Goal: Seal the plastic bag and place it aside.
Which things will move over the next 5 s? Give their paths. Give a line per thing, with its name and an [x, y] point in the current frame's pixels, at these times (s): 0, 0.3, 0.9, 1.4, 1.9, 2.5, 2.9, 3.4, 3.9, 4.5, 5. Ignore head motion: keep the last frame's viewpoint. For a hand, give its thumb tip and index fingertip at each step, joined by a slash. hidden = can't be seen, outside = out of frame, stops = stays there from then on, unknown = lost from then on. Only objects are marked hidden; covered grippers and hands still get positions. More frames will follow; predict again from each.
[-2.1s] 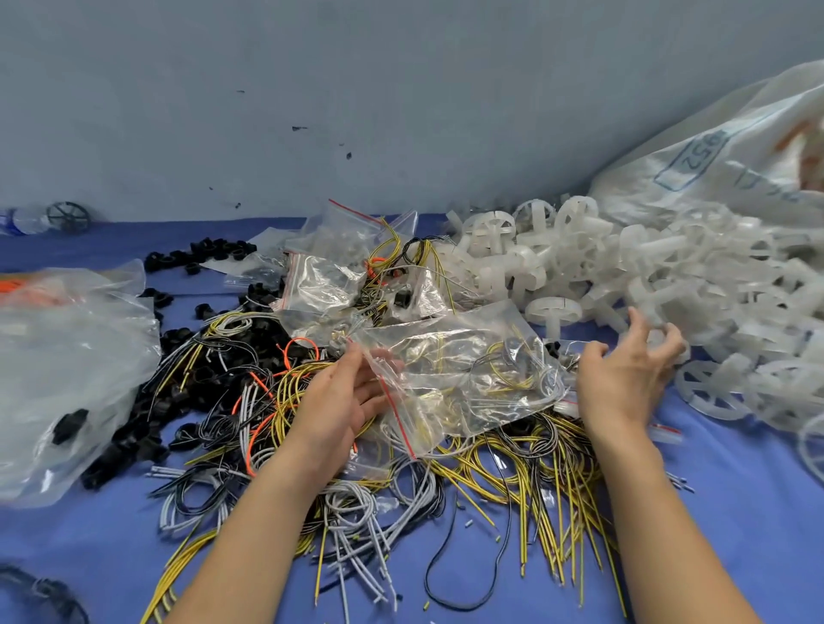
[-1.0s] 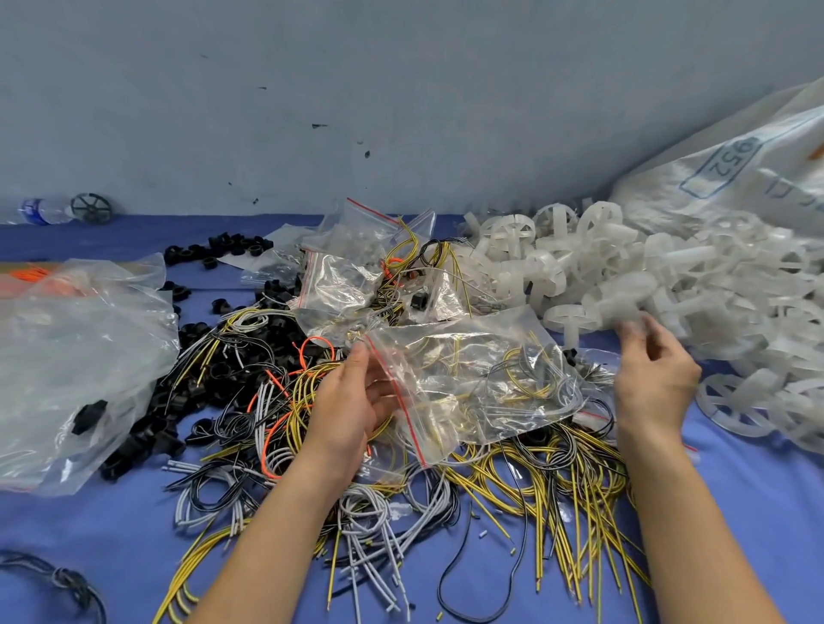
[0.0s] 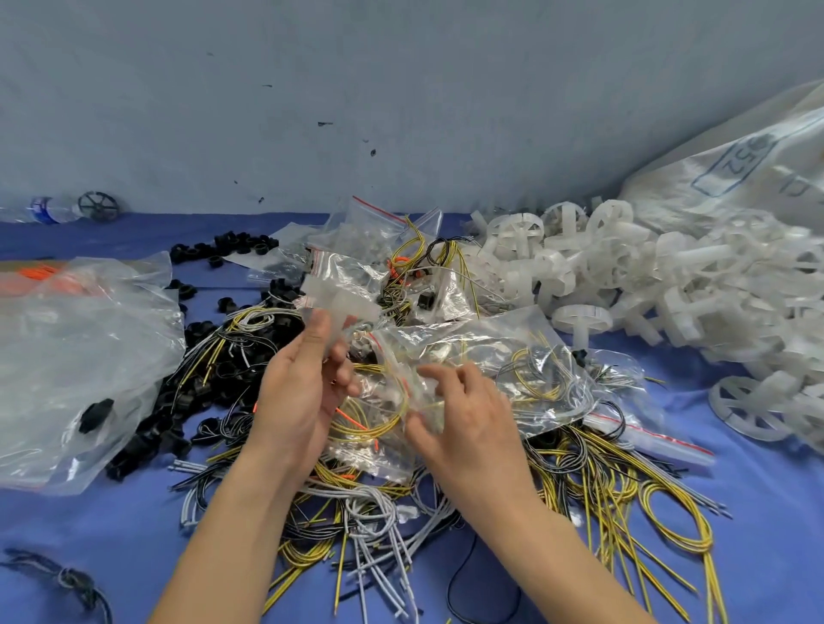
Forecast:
clear zip bag with red seal, holding wires: [496, 367] [502, 366] [509, 354] [510, 359] [482, 383] [470, 399] [469, 399] [467, 396] [466, 397] [466, 397] [487, 379]
white plastic wheel: [340, 304] [405, 354] hidden hidden hidden hidden hidden hidden hidden hidden hidden
white plastic wheel: [753, 407] [753, 407] [753, 407] [753, 407] [753, 407] [784, 392] [782, 383] [585, 306] [493, 306] [398, 320] [374, 409]
left hand: [324, 310]/[357, 320] [381, 362]/[402, 371] [457, 387]/[478, 393] unknown
right hand: [409, 411]/[418, 371] [443, 375]/[445, 378] [445, 369]/[447, 362] [435, 375]/[437, 371] [504, 350]/[480, 330] [747, 360]/[809, 364] [753, 381]/[771, 359] [590, 296]/[605, 278] [471, 362]/[459, 334] [419, 404]/[392, 399] [422, 407]/[429, 410]

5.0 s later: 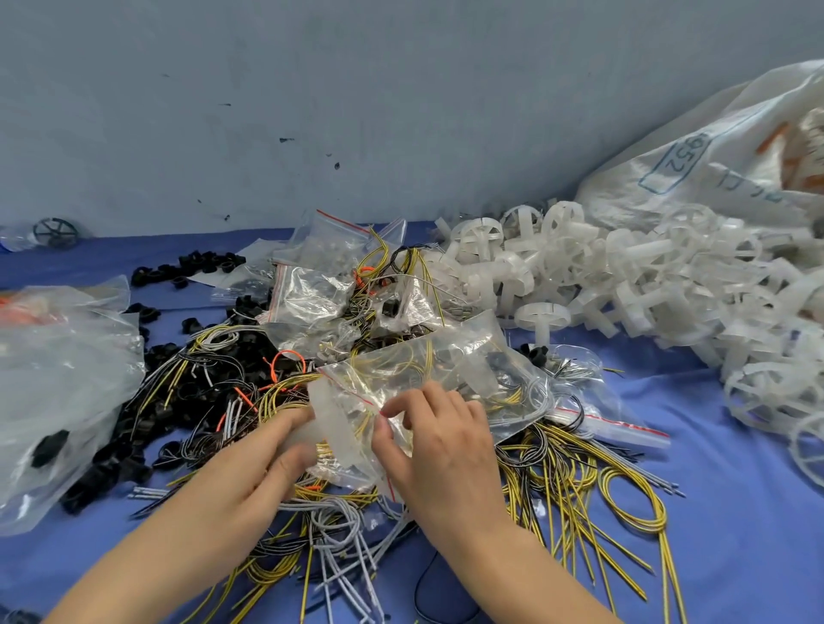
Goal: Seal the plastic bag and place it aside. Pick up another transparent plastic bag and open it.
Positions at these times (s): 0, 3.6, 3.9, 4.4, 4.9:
clear zip bag with red seal, holding wires: [444, 382] [515, 373] [522, 375] [517, 375] [515, 371]
small clear bag of metal parts: [309, 297] [309, 297] [309, 297] [313, 297] [322, 267]
left hand: [311, 455]/[332, 425] [449, 402]/[464, 400] [433, 386]/[466, 383] [271, 303]/[280, 301] [307, 283]/[318, 275]
right hand: [382, 415]/[390, 417] [420, 382]/[425, 381] [440, 368]/[440, 380] [447, 363]/[443, 382] [448, 364]/[444, 379]

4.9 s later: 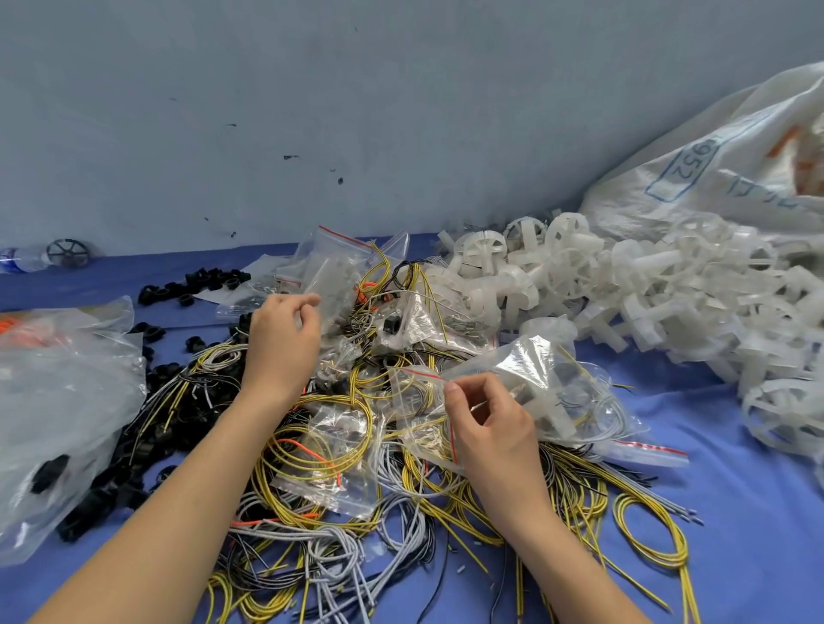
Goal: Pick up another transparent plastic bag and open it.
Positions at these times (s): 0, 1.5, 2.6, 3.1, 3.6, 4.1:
clear zip bag with red seal, holding wires: [518, 392] [525, 399] [508, 396] [517, 390] [543, 409] [472, 436]
small clear bag of metal parts: [322, 286] [363, 353] [299, 437] hidden hidden hidden
left hand: [306, 303]/[317, 293] [409, 413]/[415, 380] [348, 427]/[366, 427] [468, 397]/[480, 392] [458, 425]/[465, 408] [450, 483]/[461, 489]
right hand: [449, 384]/[445, 401] [428, 409]/[422, 366] [420, 436]/[426, 428] [434, 398]/[436, 395] [430, 368]/[425, 367] [361, 382]/[399, 400]

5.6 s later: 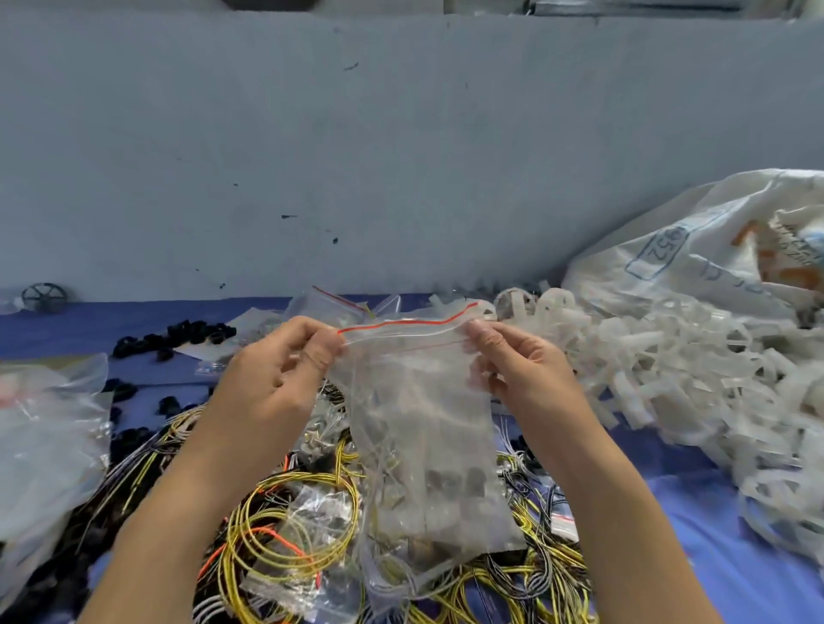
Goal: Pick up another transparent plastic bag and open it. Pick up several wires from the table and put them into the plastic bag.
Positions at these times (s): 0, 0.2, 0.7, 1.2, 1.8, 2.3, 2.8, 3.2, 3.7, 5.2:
clear zip bag with red seal, holding wires: [425, 444] [416, 434] [433, 440] [447, 438] [455, 436] [437, 405] [439, 407] [422, 409] [418, 422] [414, 428]
left hand: [340, 326]/[354, 355] [338, 280]/[362, 296] [420, 365]/[428, 335] [432, 364]/[427, 365] [491, 427]/[455, 437] [406, 362]/[358, 353] [351, 361]/[348, 351] [327, 338]/[332, 336] [398, 342]/[391, 316] [393, 358]/[396, 356]
right hand: [471, 326]/[454, 325] [453, 321]/[438, 325] [453, 324]/[436, 326] [463, 316]/[451, 320] [473, 312]/[461, 314] [491, 298]/[477, 300] [498, 298]/[484, 301] [482, 309]/[462, 316] [417, 329]/[404, 333] [402, 343]/[392, 352]

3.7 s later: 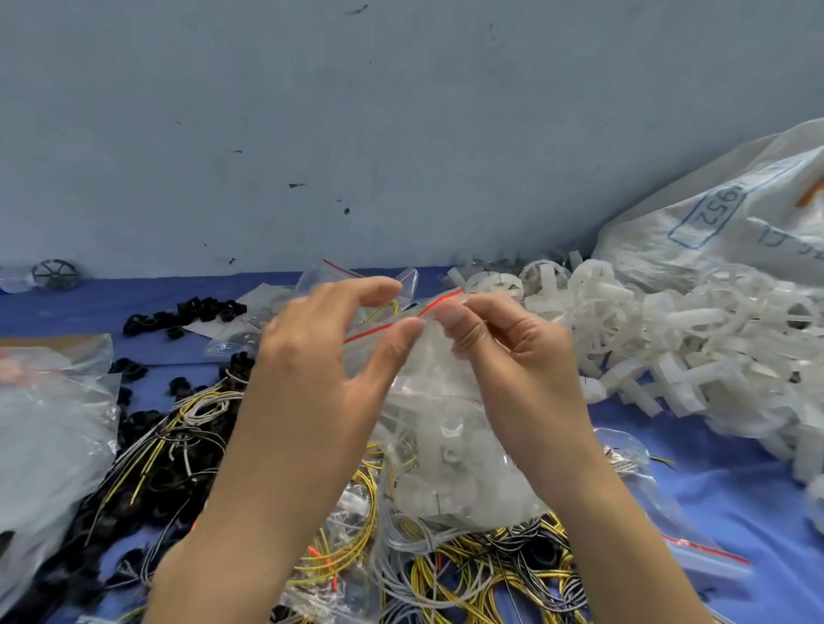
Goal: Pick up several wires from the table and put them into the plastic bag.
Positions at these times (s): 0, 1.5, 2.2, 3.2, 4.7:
clear zip bag with red seal, holding wires: [444, 418] [435, 426] [436, 421] [441, 413] outside
left hand: [420, 323]/[410, 291] [413, 341]/[416, 339] [403, 339]/[412, 337] [346, 313]/[353, 325] [409, 318]/[437, 334]
right hand: [441, 306]/[425, 311] [424, 324]/[412, 334] [426, 322]/[420, 340] [486, 289]/[451, 304] [411, 348]/[426, 352]

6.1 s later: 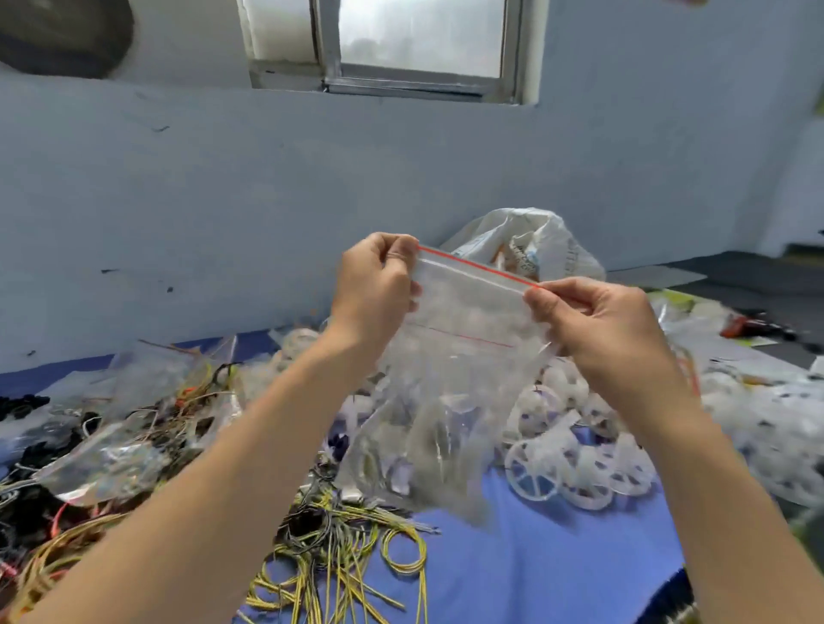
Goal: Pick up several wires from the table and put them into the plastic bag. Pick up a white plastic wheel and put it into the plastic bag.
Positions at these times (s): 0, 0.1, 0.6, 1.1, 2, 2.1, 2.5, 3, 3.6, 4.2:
clear zip bag with red seal, holding wires: [444, 380] [519, 356] [603, 348] [615, 319] hidden hidden hidden hidden hidden hidden
left hand: [403, 240]/[418, 251] [493, 239]/[504, 252] [562, 289]/[560, 286] [537, 271]/[530, 277] [99, 369]/[106, 379] [37, 396]/[39, 411] outside outside outside outside
right hand: [526, 289]/[526, 297] [598, 282]/[592, 290] [645, 312]/[643, 320] [540, 259]/[539, 249] [161, 364]/[169, 353] [129, 387]/[134, 373] [26, 444]/[33, 427] [38, 435]/[40, 418] [164, 315]/[155, 345] [147, 374]/[125, 388]

